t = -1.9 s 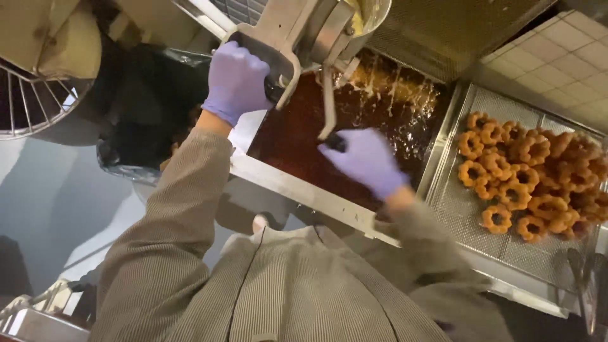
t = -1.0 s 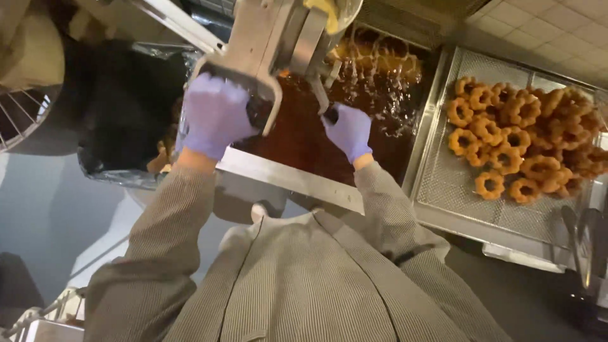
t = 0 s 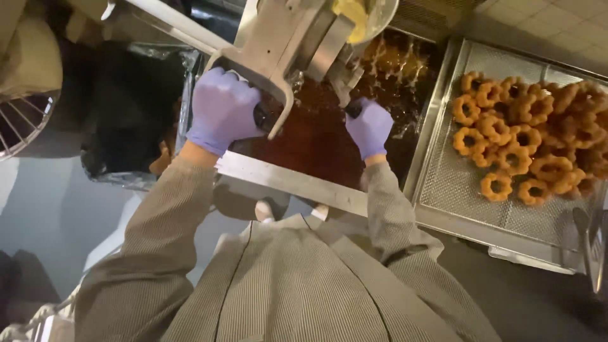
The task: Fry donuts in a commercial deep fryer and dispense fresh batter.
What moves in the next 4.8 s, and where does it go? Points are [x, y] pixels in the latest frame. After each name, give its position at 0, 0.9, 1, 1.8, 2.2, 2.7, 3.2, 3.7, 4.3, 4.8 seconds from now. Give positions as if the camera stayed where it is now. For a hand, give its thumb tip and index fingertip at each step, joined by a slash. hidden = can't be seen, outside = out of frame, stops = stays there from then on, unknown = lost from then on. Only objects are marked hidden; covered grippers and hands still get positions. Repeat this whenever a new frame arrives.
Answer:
metal hand-cranked donut batter dispenser: [315, 33] [349, 33] [355, 42] [411, 35] [415, 27] [458, 48] [443, 48] [465, 66] [443, 67] [448, 85]
left hand: [271, 114]/[250, 104] [294, 94]/[283, 82] [300, 97]/[286, 87] [334, 79]/[331, 70] [363, 90]/[349, 76] [364, 97]/[367, 86] [375, 87]/[376, 79] [364, 80]/[366, 73] [365, 75]/[367, 53] [368, 98]/[376, 86]
right hand: [347, 109]/[354, 111] [392, 106]/[402, 99] [366, 113]/[378, 120] [497, 95]/[504, 109] [401, 123]/[410, 118] [606, 85]/outside [430, 124]/[438, 126] [599, 111]/outside [404, 140]/[419, 141] [551, 130]/[551, 144]

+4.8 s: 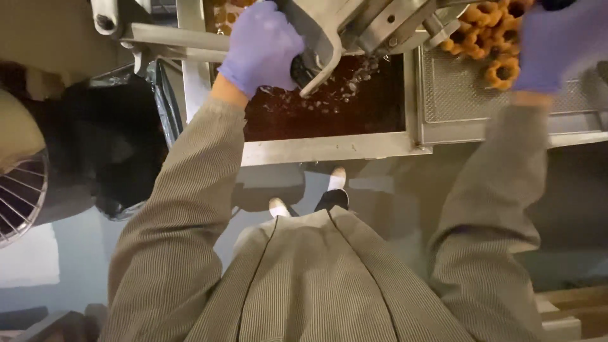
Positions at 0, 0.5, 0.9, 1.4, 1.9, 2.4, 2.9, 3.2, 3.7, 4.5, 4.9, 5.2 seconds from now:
metal hand-cranked donut batter dispenser: [371, 17] [363, 21] [354, 13] [342, 18] [321, 34] [296, 33] [264, 60] [261, 57] [264, 50] [235, 80] [206, 68] [228, 97]
left hand: [289, 65]/[289, 49] [294, 57]/[288, 30] [275, 77]/[273, 60] [271, 70]/[265, 50] [260, 106]/[256, 88] [242, 96]/[229, 85] [236, 132]/[217, 123] [225, 133]/[201, 124] [217, 115]/[201, 113] [201, 206]/[180, 200] [193, 153]/[169, 148] [206, 183]/[189, 173]
right hand: [506, 23]/[513, 38] [363, 96]/[370, 97] [536, 7]/outside [361, 99]/[367, 94] [527, 5]/outside [345, 96]/[349, 92] [417, 69]/[425, 58] [409, 9]/[410, 17] [307, 129]/[317, 127] [307, 138]/[316, 136] [284, 153]/[293, 148] [392, 50]/[410, 49]

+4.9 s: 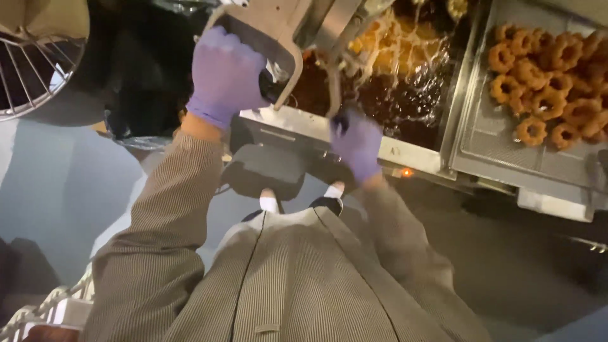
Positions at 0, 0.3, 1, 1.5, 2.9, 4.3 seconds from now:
metal hand-cranked donut batter dispenser: [309, 17] [332, 41] [334, 47] [377, 51] [421, 43] [474, 59]
left hand: [268, 86]/[251, 73] [268, 117]/[260, 101] [297, 107]/[282, 89] [309, 105]/[308, 87] [345, 84]/[342, 67] [394, 78]/[396, 59]
right hand: [334, 123]/[343, 121] [491, 45]/[503, 51] [351, 133]/[359, 134] [544, 58]/[551, 49] [429, 124]/[430, 128] [433, 142]/[438, 145]

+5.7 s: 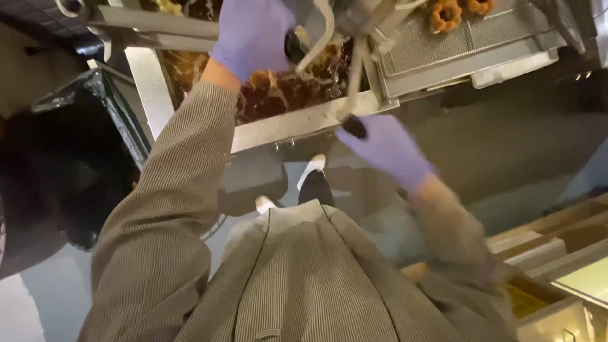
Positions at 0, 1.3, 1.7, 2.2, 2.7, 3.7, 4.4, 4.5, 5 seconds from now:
metal hand-cranked donut batter dispenser: [356, 11] [344, 60] [346, 54] [304, 60] [288, 64] [212, 85] [153, 132] [162, 127] [154, 112]
left hand: [288, 58]/[282, 33] [253, 103]/[253, 81] [243, 90]/[247, 80] [232, 115]/[224, 87] [193, 122]/[185, 107] [127, 162]/[112, 161] [112, 208]/[98, 200] [103, 214]/[93, 206] [108, 227]/[94, 225]
right hand: [340, 134]/[351, 131] [514, 111]/[523, 104] [332, 156]/[339, 150] [422, 137]/[439, 131] [299, 174]/[302, 164] [267, 178]/[274, 170] [332, 106]/[339, 96] [335, 80]/[352, 72] [255, 175]/[264, 168]

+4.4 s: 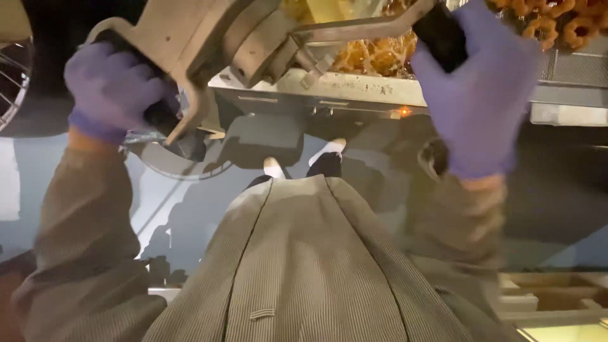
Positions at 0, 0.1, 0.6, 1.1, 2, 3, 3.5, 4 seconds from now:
metal hand-cranked donut batter dispenser: [237, 28] [242, 31] [225, 30] [235, 13] outside outside outside outside
left hand: [167, 103]/[157, 90] [158, 105]/[153, 92] [158, 119]/[148, 111] [185, 100]/[165, 86] outside outside outside outside
right hand: [419, 48]/[430, 39] [417, 38]/[438, 32] [291, 130]/[301, 127] [298, 106]/[309, 98] unknown

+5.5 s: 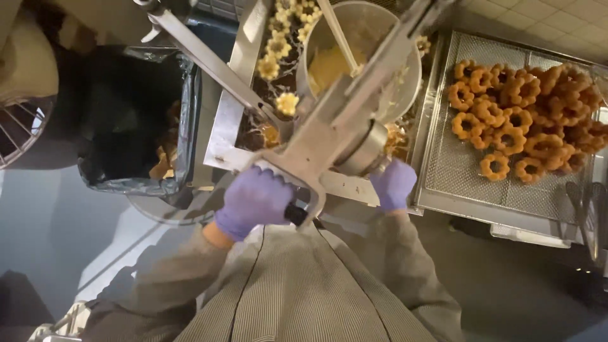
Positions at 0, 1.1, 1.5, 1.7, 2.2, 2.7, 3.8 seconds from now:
metal hand-cranked donut batter dispenser: [347, 95] [286, 28] [284, 30] [283, 32] [274, 41] [257, 83] [275, 100]
left hand: [297, 187]/[281, 190] [245, 86]/[229, 77] [243, 85]/[227, 77] [244, 88]/[228, 80] [253, 110]/[225, 98] [218, 180]/[200, 179] [218, 200]/[210, 200]
right hand: [381, 157]/[386, 166] [333, 86]/[342, 81] [332, 86]/[341, 78] [329, 89]/[339, 82] [299, 150]/[310, 140] [403, 47]/[403, 53] [325, 169]/[326, 161]

